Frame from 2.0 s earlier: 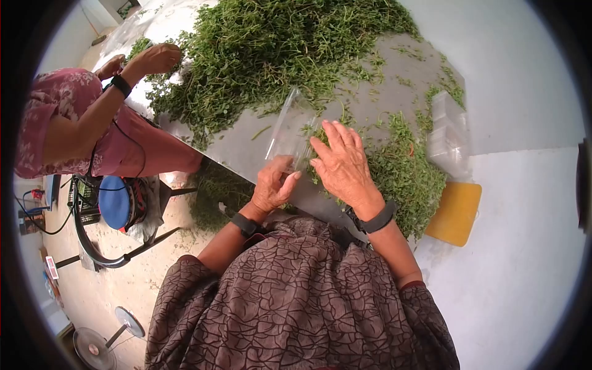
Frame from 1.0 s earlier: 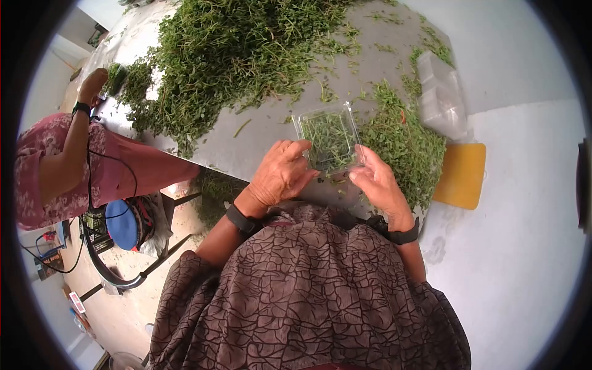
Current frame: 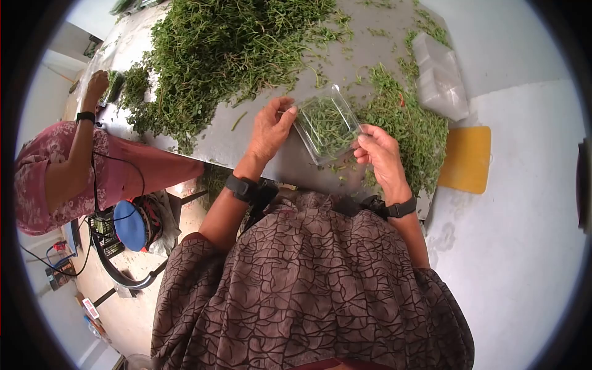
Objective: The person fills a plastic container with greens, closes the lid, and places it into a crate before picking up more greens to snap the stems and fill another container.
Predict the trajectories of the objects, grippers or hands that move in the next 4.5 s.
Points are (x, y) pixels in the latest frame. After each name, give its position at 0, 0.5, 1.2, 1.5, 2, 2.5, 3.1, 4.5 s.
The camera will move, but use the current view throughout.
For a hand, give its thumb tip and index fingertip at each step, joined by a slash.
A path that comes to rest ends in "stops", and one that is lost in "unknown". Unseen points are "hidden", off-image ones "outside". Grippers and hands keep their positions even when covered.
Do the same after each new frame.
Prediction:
clear clamshell container filled with greens: (327, 126) (324, 130) (323, 130) (325, 129) (325, 131) (325, 132) (329, 137) (339, 161)
left hand: (295, 109)/(291, 100) (289, 128)/(289, 116) (284, 126)/(288, 117) (287, 125)/(290, 118) (286, 124)/(288, 119) (286, 123)/(288, 120) (289, 136)/(292, 133) (300, 136)/(298, 137)
right hand: (359, 136)/(356, 132) (349, 155)/(362, 123) (347, 160)/(363, 123) (343, 154)/(358, 125) (359, 148)/(359, 130) (348, 153)/(353, 136) (370, 136)/(362, 134) (384, 163)/(386, 158)

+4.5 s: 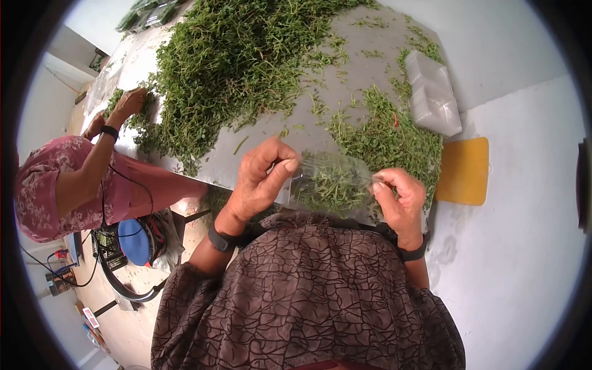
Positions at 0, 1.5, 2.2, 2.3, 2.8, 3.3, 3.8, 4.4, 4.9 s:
clear clamshell container filled with greens: (332, 183) (383, 195) (358, 180) (357, 178) (346, 201) (349, 204) (349, 207) (336, 182) (334, 179)
left hand: (295, 161)/(293, 162) (340, 177)/(333, 173) (329, 169)/(330, 167) (330, 172)/(333, 169) (336, 187)/(342, 182) (341, 190)/(344, 182) (341, 191)/(344, 183) (314, 155)/(310, 155) (305, 149)/(305, 150)
right hand: (375, 183)/(377, 179) (422, 198)/(425, 197) (398, 186)/(402, 170) (391, 184)/(396, 162) (360, 188)/(361, 181) (360, 187)/(363, 183) (363, 186)/(365, 185) (352, 187)/(361, 162) (365, 175)/(364, 179)

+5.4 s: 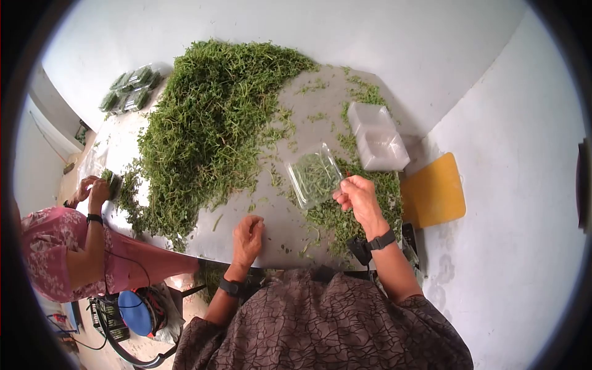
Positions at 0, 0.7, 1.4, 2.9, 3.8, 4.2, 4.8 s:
clear clamshell container filled with greens: (315, 176) (320, 128) stops
empty clear clamshell container: hidden hidden hidden hidden hidden (369, 131) (391, 104)
right hand: (341, 181)/(338, 187) (347, 155)/(353, 147) (370, 158)/(373, 159) (381, 153)/(381, 153) (381, 151)/(376, 146) (385, 141)/(380, 136) (410, 107)/(409, 101)

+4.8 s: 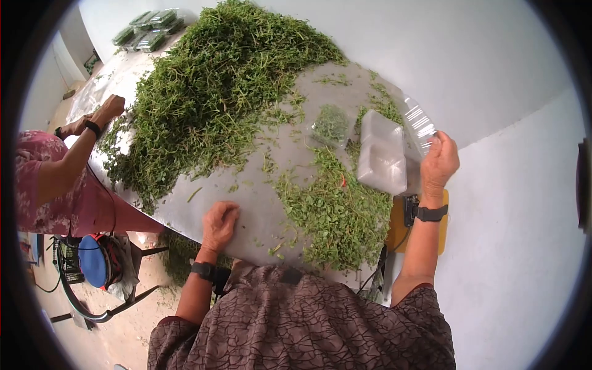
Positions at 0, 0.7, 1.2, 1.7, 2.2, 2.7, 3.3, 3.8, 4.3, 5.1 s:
empty clear clamshell container: (416, 128) (235, 162) (239, 185) (242, 181) (218, 182) (216, 184) (223, 184) (226, 188) (226, 189) (221, 185)
bunch of leafy greens: hidden hidden hidden hidden hidden hidden hidden (204, 56) (210, 66) (249, 89)
left hand: (235, 212)/(235, 208) (225, 204)/(234, 206) (208, 202)/(222, 196) (228, 200)/(224, 200) (213, 203)/(207, 207) (212, 205)/(194, 197) (216, 208)/(198, 198) (217, 210)/(199, 201) (216, 209)/(199, 200) (207, 203)/(193, 194)
right hand: (434, 139)/(435, 132) (266, 204)/(254, 199) (274, 225)/(265, 221) (269, 232)/(261, 228) (250, 230)/(241, 226) (248, 217)/(235, 209) (213, 96)/(203, 58) (203, 80)/(190, 61) (212, 78)/(204, 72) (268, 81)/(268, 69)

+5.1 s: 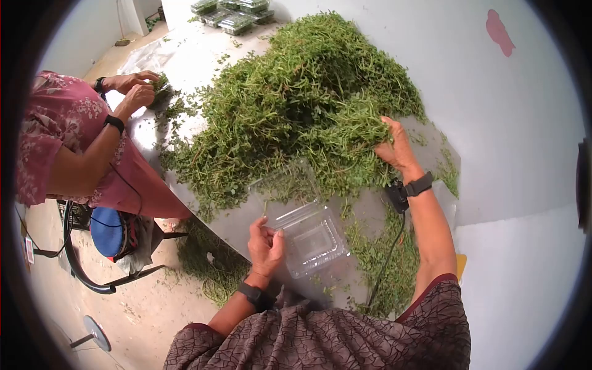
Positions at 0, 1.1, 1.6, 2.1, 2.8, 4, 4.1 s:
stack of empty clear containers: (446, 208) (446, 208) (446, 208) (446, 208) (446, 208) (438, 220) (437, 218)
bunch of leafy greens: (359, 137) (366, 225) (366, 225) (366, 225) hidden hidden hidden
bunch of leafy greens: hidden (343, 142) (328, 130) (357, 157) (374, 234) stops
right hand: (376, 133)/(376, 119) (356, 170)/(371, 127) (323, 140)/(324, 116) (375, 161)/(365, 148) (417, 260)/(410, 239) (427, 258)/(440, 247) (424, 257)/(437, 245)

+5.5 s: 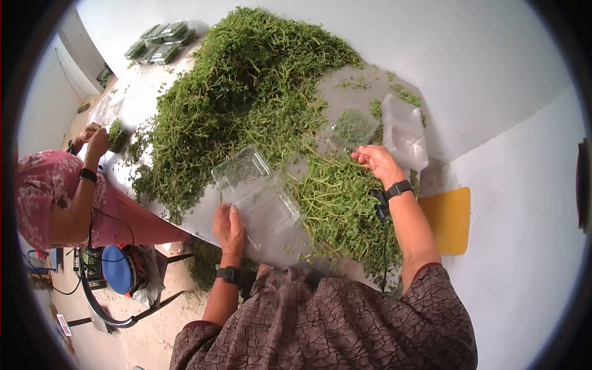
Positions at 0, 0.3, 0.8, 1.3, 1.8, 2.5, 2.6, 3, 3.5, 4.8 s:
clear clamshell container filled with greens: (353, 129) (345, 132) (370, 120) (392, 143) (415, 182) (439, 280) (428, 286) (390, 308) (370, 324) (366, 317)
empty clear clamshell container: (255, 194) (256, 196) (257, 196) (256, 196) (261, 199) (250, 186) (251, 184) (248, 182) (239, 170) (241, 173)
left hand: (232, 207)/(230, 206) (233, 207)/(231, 205) (230, 207)/(231, 204) (228, 208)/(221, 200) (231, 209)/(223, 199) (223, 201)/(218, 191) (223, 200)/(218, 191) (220, 197)/(216, 187) (211, 186)/(209, 178) (213, 187)/(211, 180)
right hand: (358, 147)/(355, 150) (361, 145)/(359, 147) (390, 152)/(388, 153) (414, 189)/(404, 177) (421, 233)/(414, 219) (431, 301)/(431, 300) (423, 304)/(421, 303) (389, 316)/(387, 317) (370, 331)/(367, 332) (368, 323)/(365, 323)

